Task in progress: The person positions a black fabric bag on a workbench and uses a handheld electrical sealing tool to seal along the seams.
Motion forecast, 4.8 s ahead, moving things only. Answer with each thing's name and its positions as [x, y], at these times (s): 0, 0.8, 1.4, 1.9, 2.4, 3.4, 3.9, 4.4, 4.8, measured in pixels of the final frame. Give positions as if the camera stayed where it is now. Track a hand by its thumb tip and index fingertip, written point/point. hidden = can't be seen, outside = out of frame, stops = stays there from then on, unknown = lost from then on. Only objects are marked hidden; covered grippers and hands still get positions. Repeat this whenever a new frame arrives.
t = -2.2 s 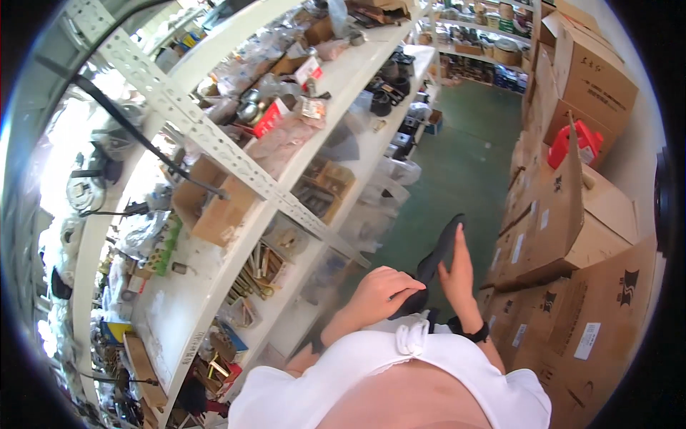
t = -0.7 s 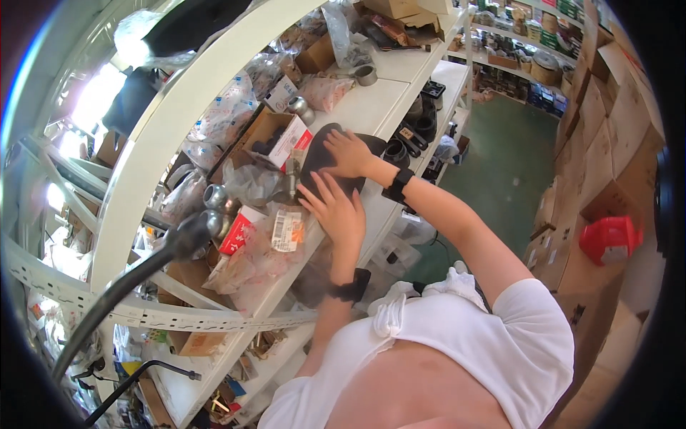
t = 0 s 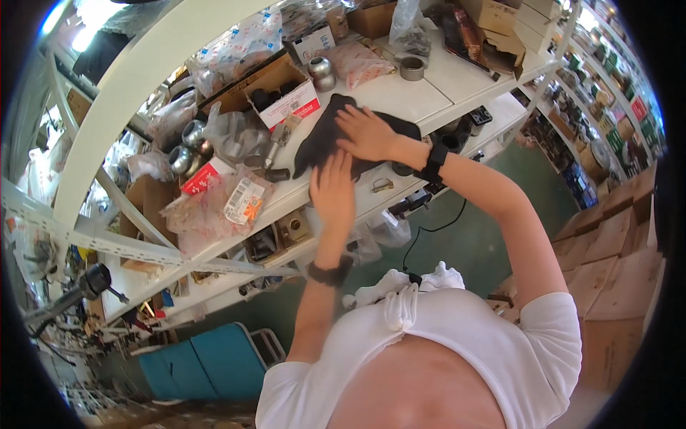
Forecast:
black fabric cloth: [343, 139] [345, 153] [348, 154] [346, 147] [338, 155] [356, 158] [357, 164] [339, 168] [335, 162]
left hand: [353, 179]/[345, 157] [356, 153]/[325, 143] [356, 169]/[343, 159] [346, 162]/[343, 153] [335, 167]/[326, 155] [351, 164]/[329, 141] [357, 181]/[337, 149] [336, 168]/[317, 147] [345, 162]/[321, 134]
right hand: [340, 145]/[340, 121] [321, 139]/[314, 119] [329, 147]/[326, 122] [333, 139]/[335, 117] [317, 147]/[317, 127] [341, 146]/[337, 131] [347, 158]/[346, 137] [332, 163]/[327, 145] [331, 155]/[328, 138]

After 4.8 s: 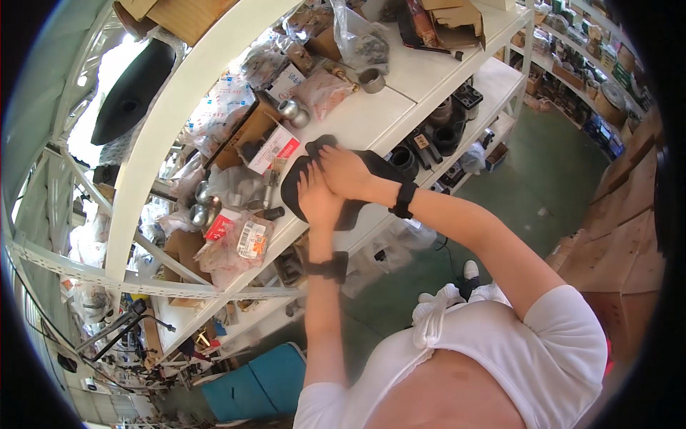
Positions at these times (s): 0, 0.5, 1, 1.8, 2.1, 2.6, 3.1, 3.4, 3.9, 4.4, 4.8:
black fabric cloth: [334, 184] [365, 161] [375, 145] [376, 139] [374, 145] [345, 168] [331, 194] [339, 186] [420, 123] [430, 107] [416, 105]
left hand: [343, 183]/[314, 163] [377, 154]/[344, 123] [373, 119]/[339, 101] [378, 124]/[354, 103] [367, 125]/[342, 105] unknown
right hand: [329, 178]/[324, 163] [356, 138]/[357, 133] [347, 113]/[352, 112] [363, 116]/[364, 105] [356, 124]/[361, 108] [334, 148]/[338, 134] [332, 189]/[335, 180] [343, 188]/[344, 174] [420, 110]/[420, 100] [419, 76]/[419, 74] [409, 70]/[409, 68]

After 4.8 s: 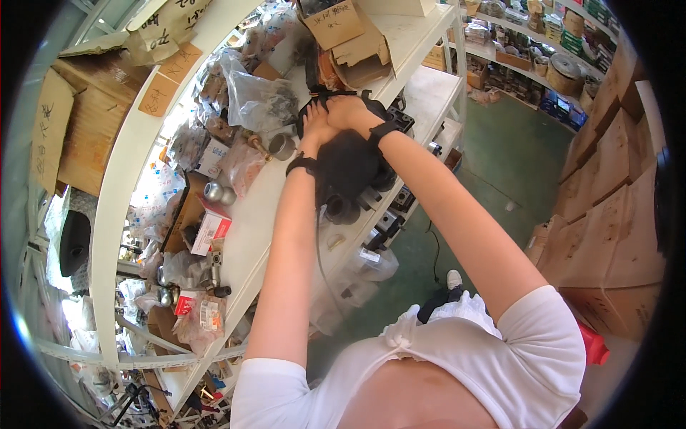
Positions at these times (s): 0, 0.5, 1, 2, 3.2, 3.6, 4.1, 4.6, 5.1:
black fabric cloth: [345, 148] [350, 147] [352, 168] [280, 248] [313, 229] [373, 144] [355, 157] [336, 163] [353, 152]
left hand: [346, 125]/[319, 101] [355, 131]/[327, 109] [346, 150]/[335, 133] [274, 252]/[260, 244] [340, 237]/[314, 233] [395, 175]/[370, 159] [364, 180]/[341, 168] [351, 193]/[325, 170] [377, 186]/[345, 163]
right hand: [329, 115]/[331, 110] [337, 125]/[338, 109] [347, 142]/[345, 125] [268, 247]/[263, 231] [316, 236]/[319, 233] [394, 145]/[388, 135] [344, 160]/[335, 145] [327, 165]/[319, 153] [346, 157]/[339, 138]

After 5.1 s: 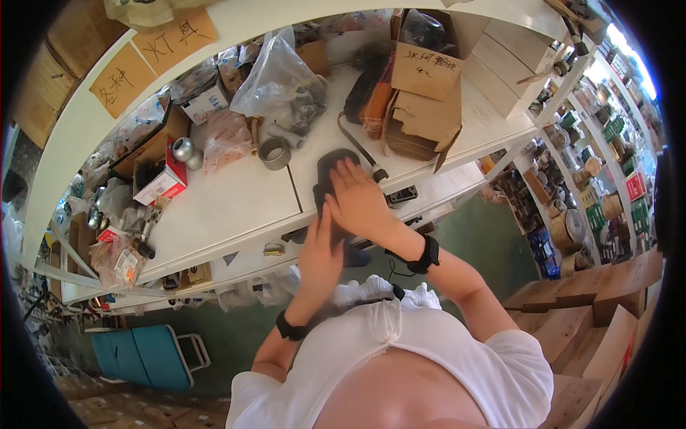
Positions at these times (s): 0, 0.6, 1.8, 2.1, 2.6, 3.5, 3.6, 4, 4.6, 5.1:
black fabric cloth: [341, 198] [350, 188] [335, 220] [332, 227] [328, 227] [248, 245] [251, 246] [232, 258] [236, 216] [250, 229]
left hand: [341, 243]/[325, 207] [329, 183]/[324, 162] [333, 254]/[322, 226] [346, 266]/[308, 248] [328, 260]/[316, 252] [253, 278]/[249, 270] [256, 278]/[250, 270] [205, 287]/[196, 277] [220, 196]/[214, 177] [239, 217]/[229, 198]
right hand: [331, 197]/[337, 173] [322, 161]/[326, 134] [313, 218]/[308, 184] [310, 230]/[293, 199] [312, 229]/[290, 202] [231, 248]/[211, 222] [230, 246]/[211, 222] [228, 250]/[218, 227] [233, 205]/[232, 187] [256, 218]/[248, 197]

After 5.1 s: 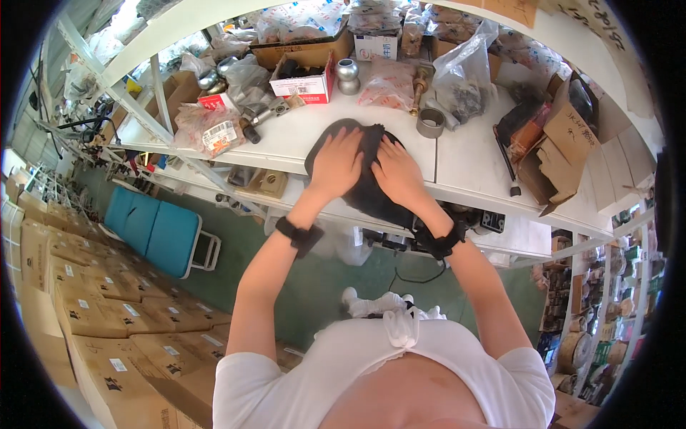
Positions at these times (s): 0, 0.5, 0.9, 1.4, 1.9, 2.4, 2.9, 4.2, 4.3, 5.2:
black fabric cloth: [362, 172] [349, 167] [351, 153] [348, 160] [369, 175] [370, 170] [372, 165] [327, 153] [326, 152] [328, 158]
left hand: [359, 156]/[359, 134] [348, 125]/[350, 106] [348, 135]/[349, 114] [345, 124]/[345, 105] [363, 162]/[365, 140] [368, 148]/[370, 123] [375, 126]/[372, 107] [325, 118]/[332, 101] [324, 120]/[331, 102] [322, 127]/[313, 108]
right hand: [373, 166]/[375, 145] [358, 135]/[364, 119] [360, 147]/[367, 130] [357, 134]/[362, 117] [379, 178]/[385, 161] [383, 154]/[389, 145] [384, 141]/[388, 127] [328, 129]/[343, 111] [328, 133]/[342, 116] [338, 147]/[345, 128]

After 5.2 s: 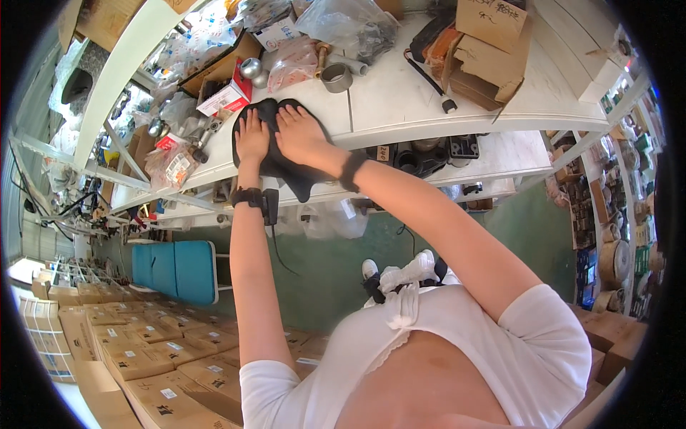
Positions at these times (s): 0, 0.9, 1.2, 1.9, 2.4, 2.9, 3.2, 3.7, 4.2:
black fabric cloth: [279, 148] [269, 151] [268, 150] [300, 151] [345, 140] [321, 144] [316, 139] [318, 143] [324, 146]
left hand: [264, 123]/[253, 109] [255, 131]/[252, 112] [247, 129]/[246, 113] [282, 136]/[277, 114] [332, 127]/[329, 108] [305, 125]/[306, 105] [301, 118]/[301, 98] [305, 126]/[301, 106] [301, 131]/[295, 114]
right hand: [277, 135]/[280, 115] [262, 142]/[269, 121] [255, 139]/[262, 117] [294, 147]/[297, 127] [350, 145]/[352, 122] [316, 138]/[322, 121] [311, 132]/[320, 113] [316, 135]/[316, 119] [316, 141]/[319, 133]

